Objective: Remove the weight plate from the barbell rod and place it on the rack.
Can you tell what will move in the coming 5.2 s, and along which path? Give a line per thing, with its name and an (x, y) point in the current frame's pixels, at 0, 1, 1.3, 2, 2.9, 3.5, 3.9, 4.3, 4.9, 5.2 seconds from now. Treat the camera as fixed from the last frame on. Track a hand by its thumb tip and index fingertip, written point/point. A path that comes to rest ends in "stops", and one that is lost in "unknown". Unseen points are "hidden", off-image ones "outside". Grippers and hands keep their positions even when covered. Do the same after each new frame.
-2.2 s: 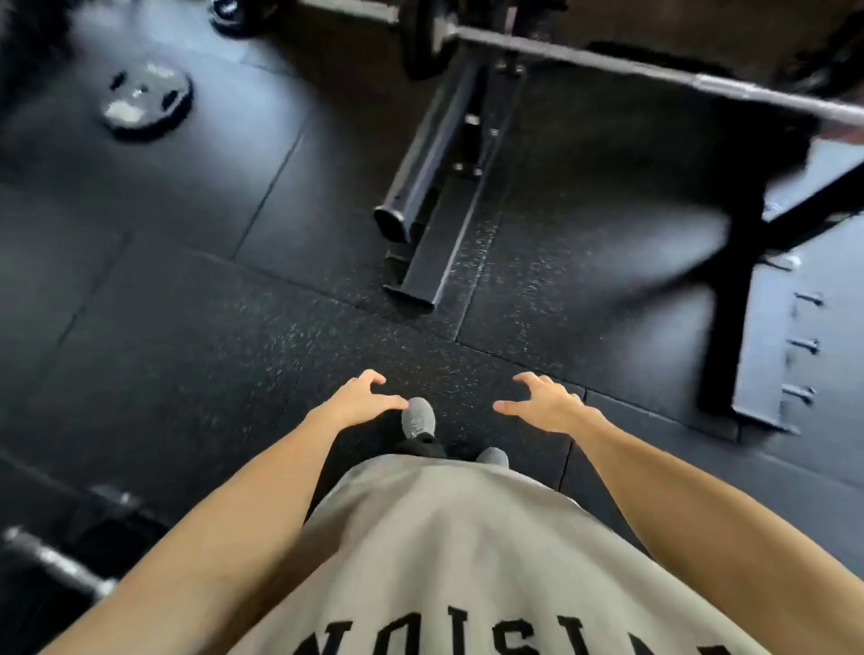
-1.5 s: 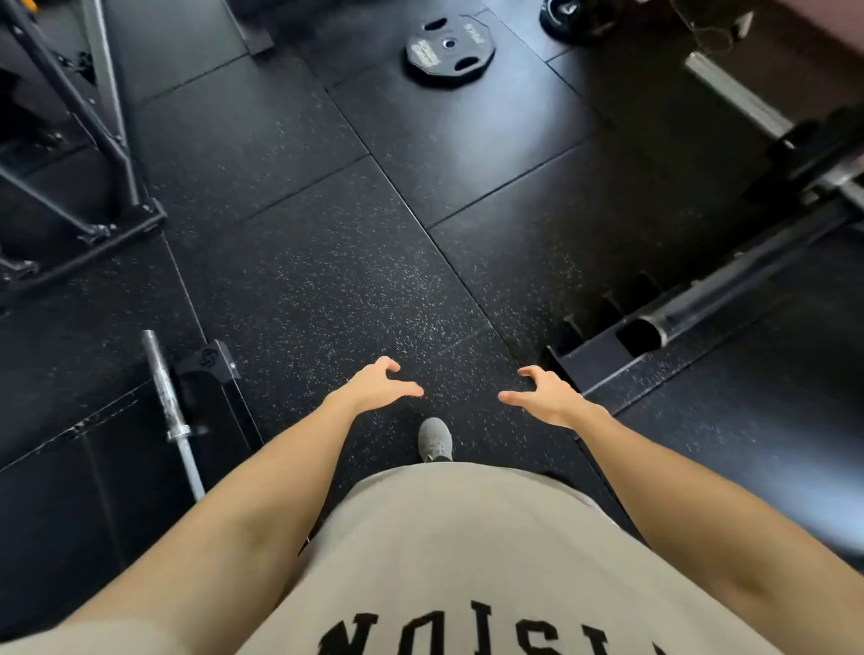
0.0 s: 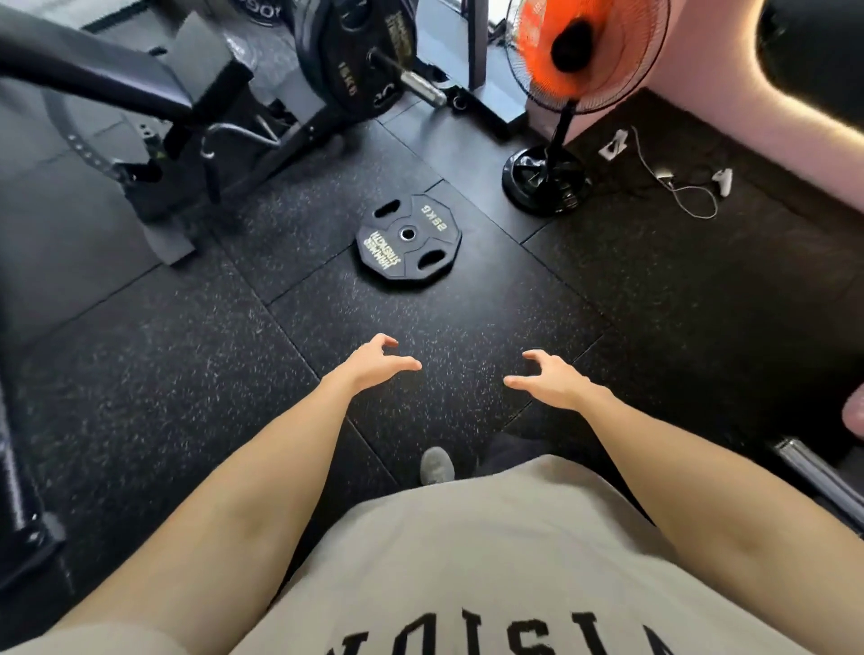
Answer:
left hand: (421, 364)/(398, 346) (573, 124)/(570, 121) (618, 133)/(625, 137) (650, 243)/(671, 257) outside outside outside outside outside outside
right hand: (506, 377)/(524, 355) (622, 159)/(643, 177) (647, 172)/(672, 202) (605, 283)/(613, 333) outside outside outside outside outside outside

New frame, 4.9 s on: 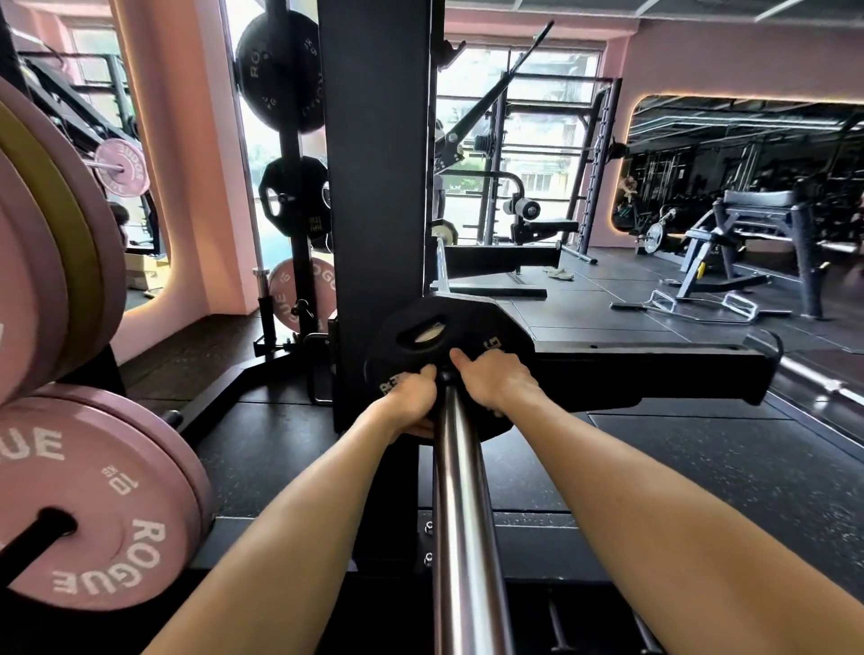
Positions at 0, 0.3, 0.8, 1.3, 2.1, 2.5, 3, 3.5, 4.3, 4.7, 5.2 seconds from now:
black barbell collar clamp: (447, 371) (453, 374) (452, 375) (471, 456) outside (739, 487) (621, 330) (594, 334) stops
left hand: (431, 357)/(440, 386) (454, 355)/(455, 384) (444, 360)/(457, 393) (456, 427)/(459, 465) outside (774, 507)/(656, 438) (610, 342)/(589, 312) (586, 344)/(568, 325) (602, 374)/(577, 348) (507, 395)/(482, 369) (387, 396)/(354, 371)
right hand: (451, 349)/(478, 380) (465, 346)/(481, 387) (496, 358)/(491, 407) (520, 434)/(511, 490) outside (833, 445)/(792, 464) (670, 327)/(667, 330) (629, 336)/(629, 341) (641, 368)/(660, 359) (605, 411)/(618, 388) (503, 352)/(531, 326)

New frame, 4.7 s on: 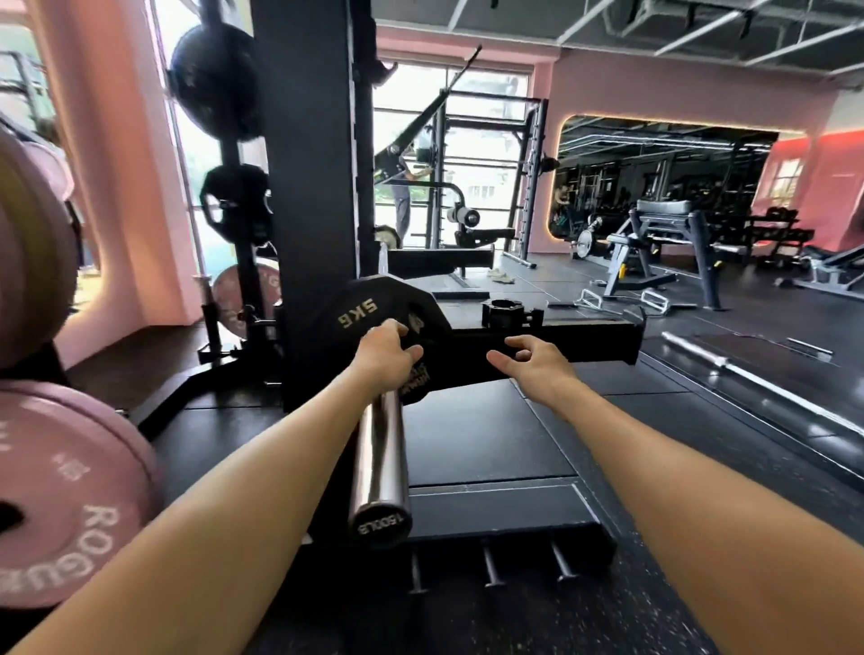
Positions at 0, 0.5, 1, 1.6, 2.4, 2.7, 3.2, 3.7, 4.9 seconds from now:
black 5 kg Hammer Strength plate: (378, 340) (383, 342) (384, 345) (385, 419) (388, 454) (369, 226) hidden hidden outside
left hand: (419, 345)/(402, 330) (329, 362)/(300, 344) (330, 357)/(317, 348) (295, 434)/(297, 419) (244, 448)/(247, 427) (191, 159)/(198, 157) unknown
right hand: (489, 350)/(503, 338) (423, 320)/(447, 301) (423, 320)/(437, 316) (453, 392)/(456, 381) (511, 432)/(523, 440) (509, 173)/(529, 183) unknown

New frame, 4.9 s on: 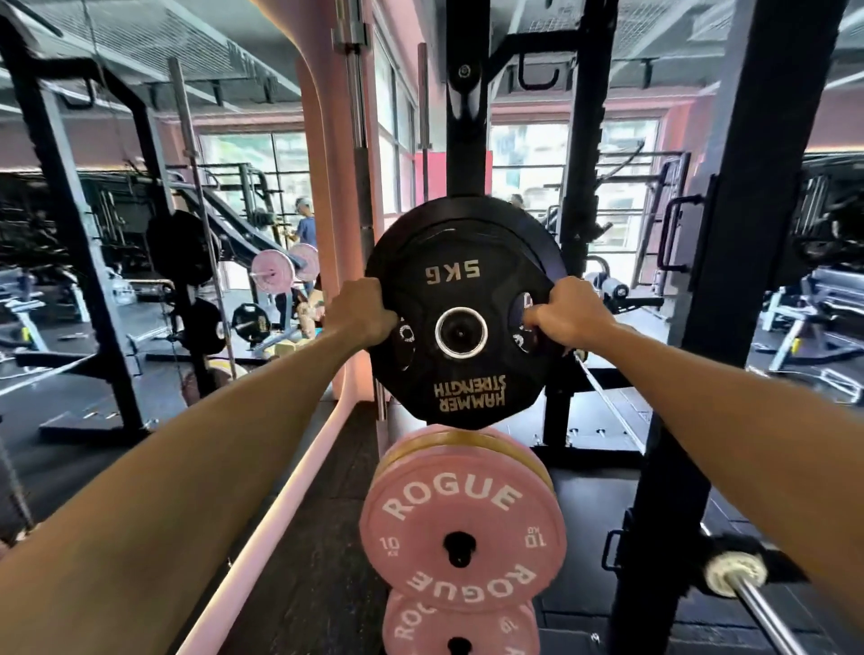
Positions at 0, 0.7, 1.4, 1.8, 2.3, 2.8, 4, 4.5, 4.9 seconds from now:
black 5 kg Hammer Strength plate: (460, 330) (462, 324) (463, 309) (462, 307) (454, 311) stops
left hand: (388, 320)/(379, 313) (413, 318)/(394, 295) (420, 296)/(402, 271) (423, 305)/(404, 280) (449, 309)/(427, 311) (625, 320)/(573, 314) outside outside (856, 641)/(806, 606)
right hand: (525, 322)/(548, 328) (501, 308)/(526, 309) (498, 288)/(525, 279) (500, 297)/(523, 284) (526, 324)/(541, 311) (716, 324)/(718, 308) outside outside outside

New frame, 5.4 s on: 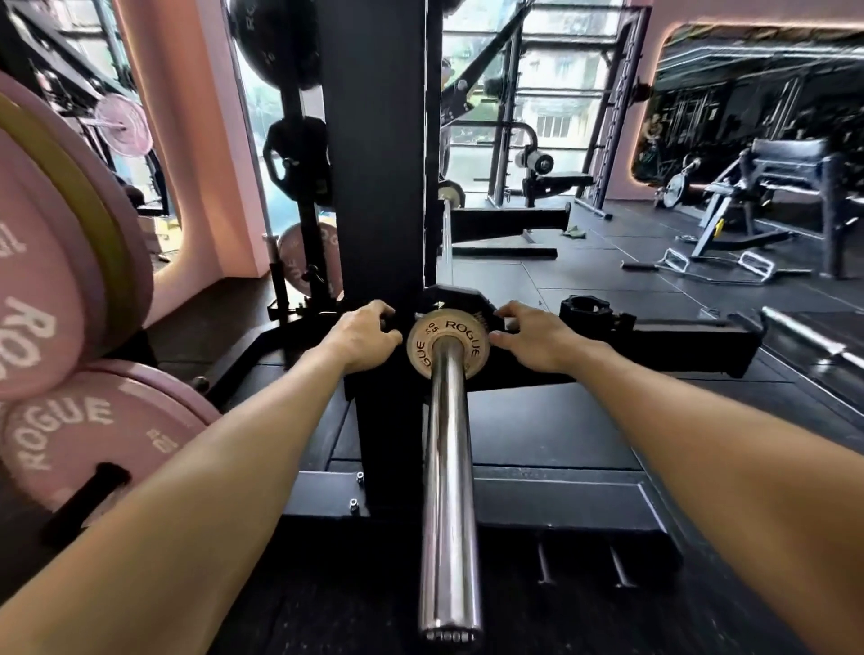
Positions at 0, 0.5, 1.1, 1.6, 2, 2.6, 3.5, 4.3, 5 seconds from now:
small cream 0.5 kg Rogue plate: (448, 346) (448, 346) (450, 419) (452, 596) (445, 630) hidden hidden hidden hidden
left hand: (398, 335)/(392, 311) (417, 343)/(410, 326) (401, 416)/(407, 414) (377, 587)/(376, 605) (313, 590)/(327, 607) unknown
right hand: (487, 330)/(493, 310) (473, 336)/(483, 322) (481, 403)/(480, 406) (512, 588)/(507, 586) (544, 607)/(544, 608) unknown

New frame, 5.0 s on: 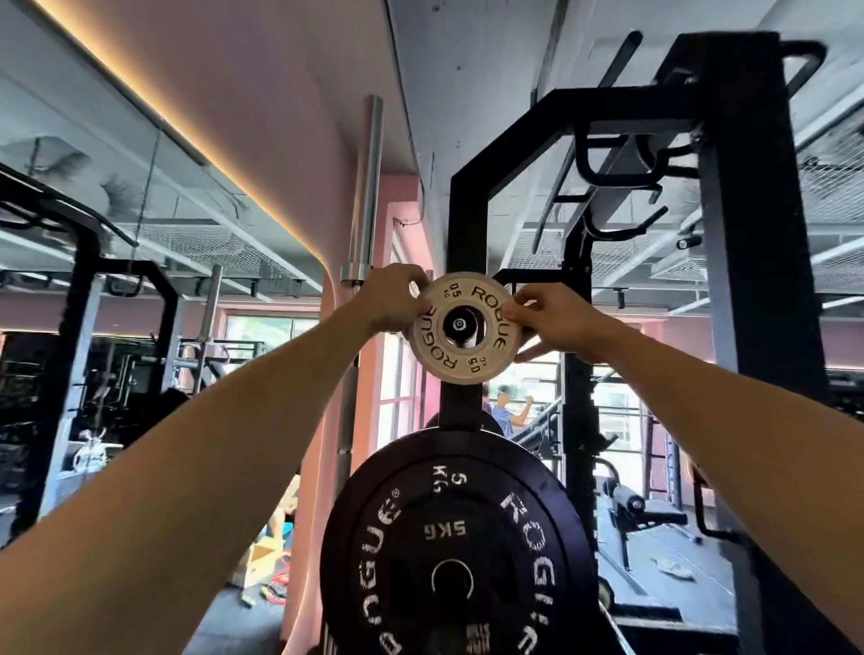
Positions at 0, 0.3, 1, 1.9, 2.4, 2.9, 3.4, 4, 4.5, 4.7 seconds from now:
small cream 0.5 kg Rogue plate: (464, 328) (460, 336) (463, 352) (461, 348) (461, 348) (461, 348) (461, 348) (461, 348) hidden hidden
left hand: (424, 303)/(426, 291) (430, 314)/(428, 307) (439, 331)/(432, 331) (477, 449)/(461, 417) (673, 528)/(612, 479) outside outside outside outside outside
right hand: (503, 308)/(505, 318) (492, 321)/(494, 327) (487, 338)/(498, 342) (515, 453)/(529, 439) (732, 530)/(713, 493) outside outside outside outside outside

